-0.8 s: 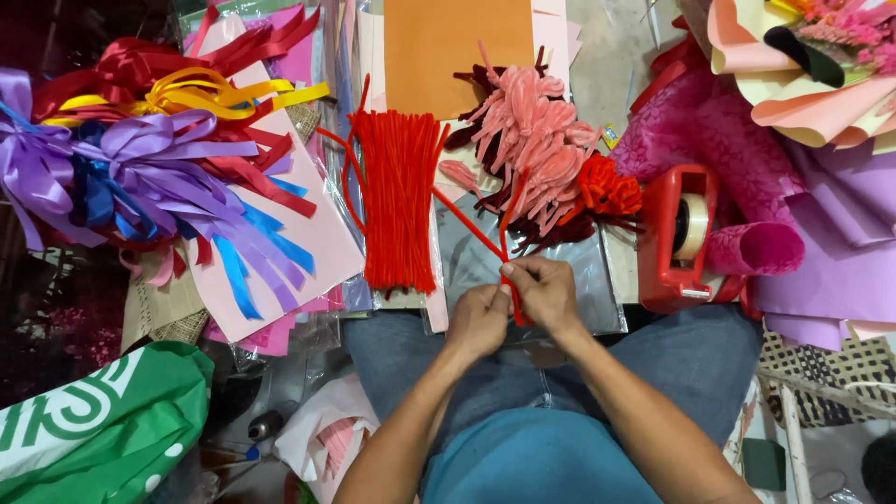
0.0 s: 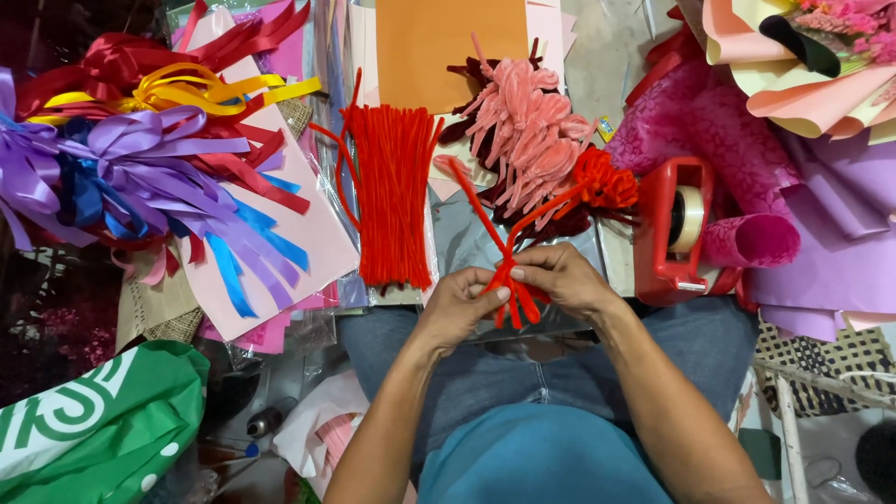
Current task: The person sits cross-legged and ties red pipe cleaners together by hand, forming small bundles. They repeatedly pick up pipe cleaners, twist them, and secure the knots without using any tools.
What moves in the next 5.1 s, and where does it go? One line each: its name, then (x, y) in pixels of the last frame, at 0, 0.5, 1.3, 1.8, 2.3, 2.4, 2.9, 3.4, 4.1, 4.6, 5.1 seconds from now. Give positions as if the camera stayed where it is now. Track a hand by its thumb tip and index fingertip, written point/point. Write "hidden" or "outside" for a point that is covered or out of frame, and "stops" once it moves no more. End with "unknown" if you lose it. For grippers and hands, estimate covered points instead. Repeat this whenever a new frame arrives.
left hand: (512, 291)/(507, 284) (504, 294)/(507, 293) (495, 282)/(501, 314) (501, 288)/(506, 302) (499, 282)/(509, 310) (499, 279)/(505, 306) (509, 294)/(510, 304) (495, 283)/(513, 302) (513, 303)/(513, 318) (499, 292)/(509, 308) (523, 299)/(506, 313)
right hand: (505, 273)/(496, 266) (506, 285)/(504, 289) (501, 272)/(505, 271) (505, 273)/(509, 278) (502, 269)/(498, 267) (505, 262)/(502, 266) (495, 274)/(498, 271) (510, 275)/(512, 271) (508, 280)/(520, 275) (508, 259)/(512, 265) (510, 265)/(506, 260)

